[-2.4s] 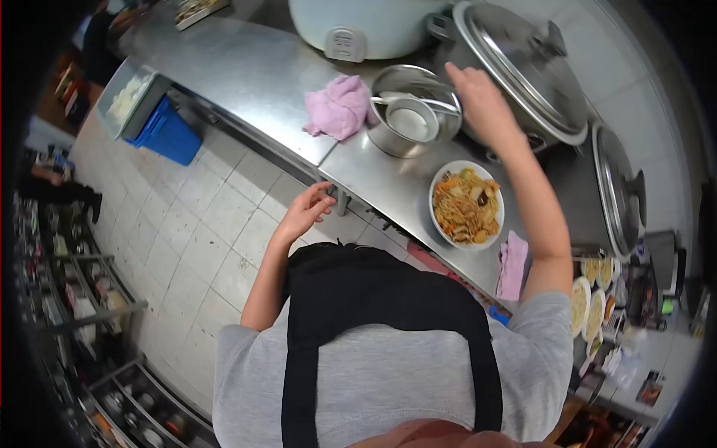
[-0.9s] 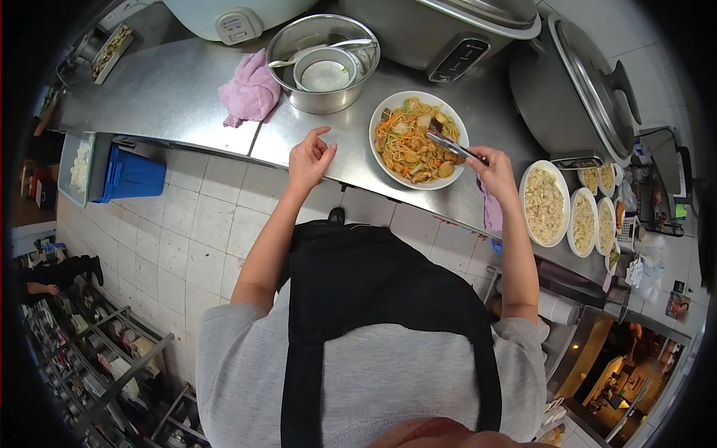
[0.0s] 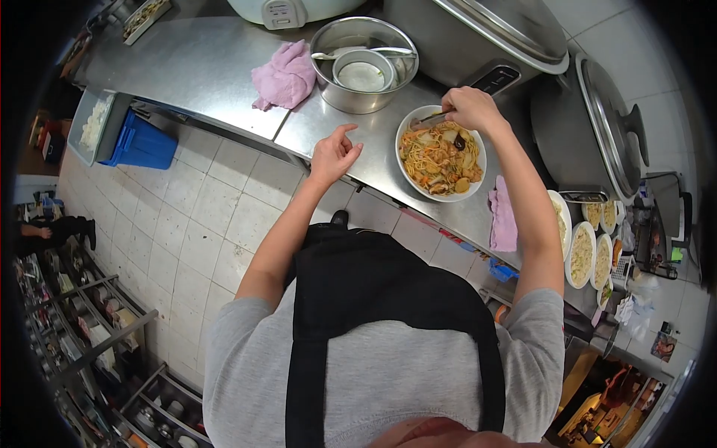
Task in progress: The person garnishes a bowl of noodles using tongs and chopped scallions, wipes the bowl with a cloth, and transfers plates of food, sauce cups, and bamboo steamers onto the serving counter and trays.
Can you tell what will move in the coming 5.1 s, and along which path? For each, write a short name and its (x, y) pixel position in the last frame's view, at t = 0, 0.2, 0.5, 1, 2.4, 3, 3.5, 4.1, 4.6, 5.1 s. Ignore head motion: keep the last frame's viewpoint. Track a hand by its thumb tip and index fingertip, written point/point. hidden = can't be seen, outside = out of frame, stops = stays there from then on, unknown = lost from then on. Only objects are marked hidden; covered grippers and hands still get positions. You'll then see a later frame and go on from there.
metal tongs: (432, 119) (459, 111) (489, 151) (479, 159) (491, 147) (461, 124) (492, 187) (463, 121) (502, 161) (507, 180)
right hand: (453, 118)/(451, 112) (484, 118)/(482, 110) (513, 166)/(510, 161) (498, 169)/(496, 164) (506, 160)/(509, 154) (479, 134)/(480, 126) (507, 196)/(507, 185) (485, 131)/(485, 123) (523, 174)/(523, 163) (524, 194)/(525, 185)

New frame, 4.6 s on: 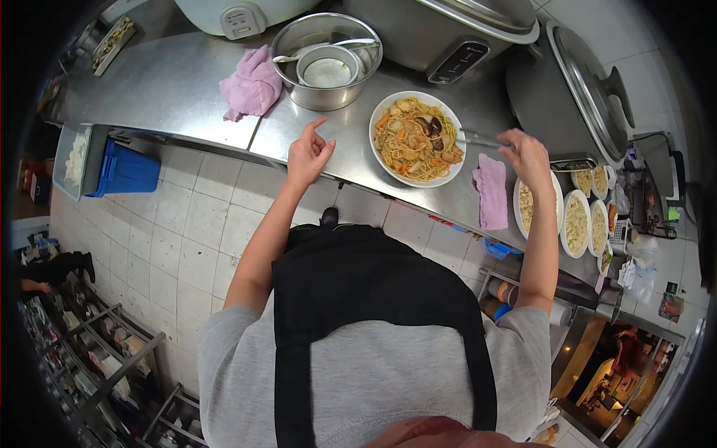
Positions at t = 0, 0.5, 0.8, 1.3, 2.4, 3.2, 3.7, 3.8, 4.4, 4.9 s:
metal tongs: (479, 139) (487, 157) (445, 155) (454, 154) (428, 152) (491, 154) (480, 150) (483, 152) (469, 145) (365, 45)
right hand: (503, 149)/(502, 139) (507, 169)/(507, 160) (469, 168)/(469, 159) (471, 168)/(471, 160) (455, 159)/(456, 150) (506, 163)/(509, 159) (497, 159)/(501, 158) (497, 161)/(501, 160) (492, 161)/(495, 151) (399, 50)/(395, 42)

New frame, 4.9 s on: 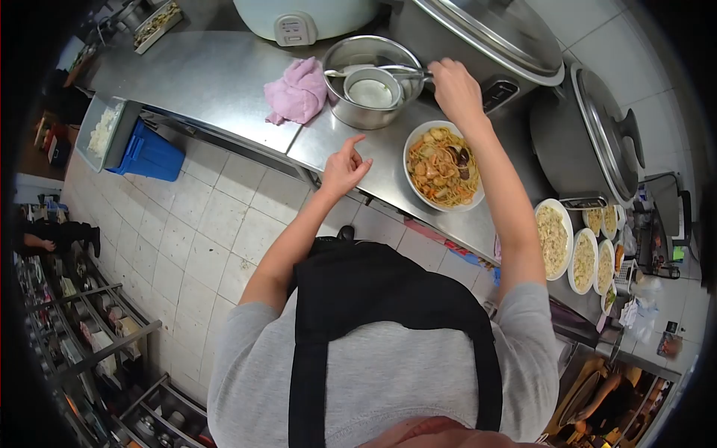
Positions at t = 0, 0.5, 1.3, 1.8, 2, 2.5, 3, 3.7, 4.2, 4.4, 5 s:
metal tongs: (409, 73) (385, 48) (387, 57) stops
pink cloth: (497, 246) (497, 246) (512, 220) (507, 242) (511, 274) (515, 284) (507, 267) (511, 257) (490, 263) (493, 257) (451, 240)
left hand: (370, 161)/(362, 138) (369, 166)/(362, 140) (370, 166)/(373, 146) (497, 233)/(509, 211) (523, 261)/(528, 239) (527, 273)/(521, 269) (513, 261)/(509, 255) (522, 242)/(528, 240) (494, 246)/(489, 238) (430, 223)/(428, 220) (423, 194)/(410, 174)
right hand: (442, 82)/(439, 75) (393, 25)/(385, 23) (505, 207)/(512, 204) (527, 238)/(524, 238) (530, 248)/(528, 252) (532, 264)/(529, 272) (522, 264)/(521, 260) (528, 260)/(528, 257) (512, 268)/(507, 269) (501, 253)/(493, 244) (462, 223)/(463, 208)

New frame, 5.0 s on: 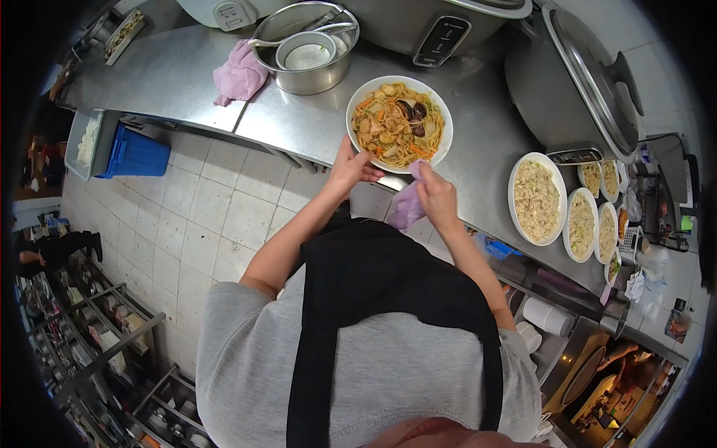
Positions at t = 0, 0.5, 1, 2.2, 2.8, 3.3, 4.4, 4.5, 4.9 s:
white bowl of noodles: (399, 124) (407, 133) (406, 142) (400, 137) (398, 134) (400, 136) (400, 138) (401, 138) (414, 140)
pink cloth: (409, 202) (447, 198) (446, 205) (452, 200) (455, 195) (454, 201) (471, 166) (469, 163) (469, 125)
left hand: (370, 153)/(357, 134) (365, 147)/(363, 126) (359, 130)/(367, 116) (351, 122)/(349, 97) (349, 129)/(349, 103) (351, 142)/(342, 114) (353, 142)/(358, 115) (353, 144)/(358, 116) (381, 160)/(382, 147)
right hand: (420, 181)/(419, 165) (455, 171)/(447, 161) (457, 183)/(449, 174) (454, 175)/(447, 165) (455, 164)/(443, 153) (454, 177)/(447, 166) (482, 161)/(476, 151) (468, 164)/(475, 158) (460, 157)/(477, 124)

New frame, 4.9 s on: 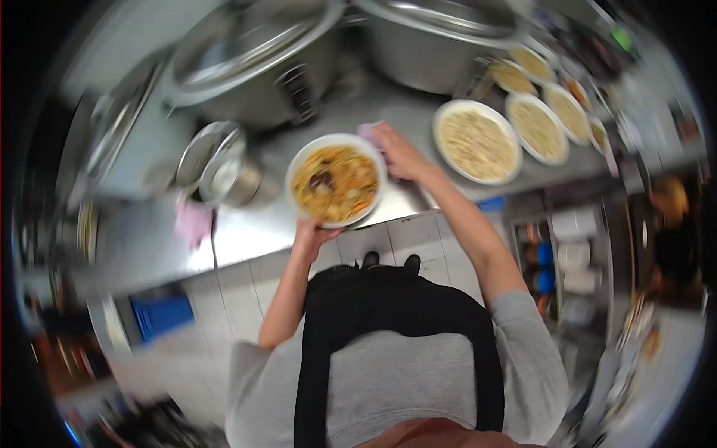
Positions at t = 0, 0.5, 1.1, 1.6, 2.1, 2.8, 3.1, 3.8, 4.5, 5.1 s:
white bowl of noodles: (336, 180) (370, 198) (572, 342) (592, 380) (606, 374) stops
pink cloth: (371, 133) (389, 146) stops
pinch of chopped scallions: hidden hidden hidden hidden hidden hidden (644, 359) (614, 376) stops
left hand: (323, 214)/(320, 202) (339, 228)/(333, 205) (559, 339)/(564, 323) (595, 372)/(598, 363) (609, 370)/(609, 360) (606, 361)/(604, 353) (610, 359)/(609, 353) (619, 360)/(619, 355) (612, 361)/(612, 356) (606, 373)/(606, 361)
right hand: (384, 163)/(375, 128) (500, 292)/(513, 276) (569, 384)/(571, 373) (587, 402)/(588, 400) (619, 400)/(619, 398) (635, 344)/(636, 338) (645, 357)/(645, 355) (622, 381)/(624, 379) (631, 357)/(632, 353) (641, 375)/(642, 373)

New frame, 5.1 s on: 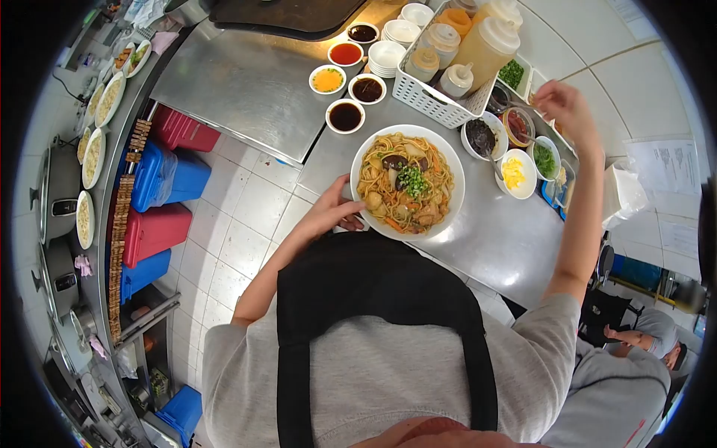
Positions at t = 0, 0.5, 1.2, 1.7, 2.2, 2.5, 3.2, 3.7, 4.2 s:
white bowl of noodles: (407, 183) (403, 184) (219, 190) (152, 180) (122, 145) (122, 129) (112, 125) (119, 111) (208, 68)
left hand: (357, 200)/(355, 176) (365, 213)/(360, 174) (206, 232)/(199, 204) (152, 216)/(148, 204) (123, 175)/(122, 172) (118, 159)/(119, 154) (108, 153)/(111, 146) (110, 141)/(115, 133) (163, 87)/(178, 73)
right hand: (540, 106)/(536, 100) (426, 182)/(421, 174) (188, 213)/(171, 205) (160, 117)/(149, 102) (163, 49)/(160, 44) (161, 43)/(162, 43) (163, 43)/(165, 39) (162, 50)/(164, 41) (220, 70)/(235, 58)

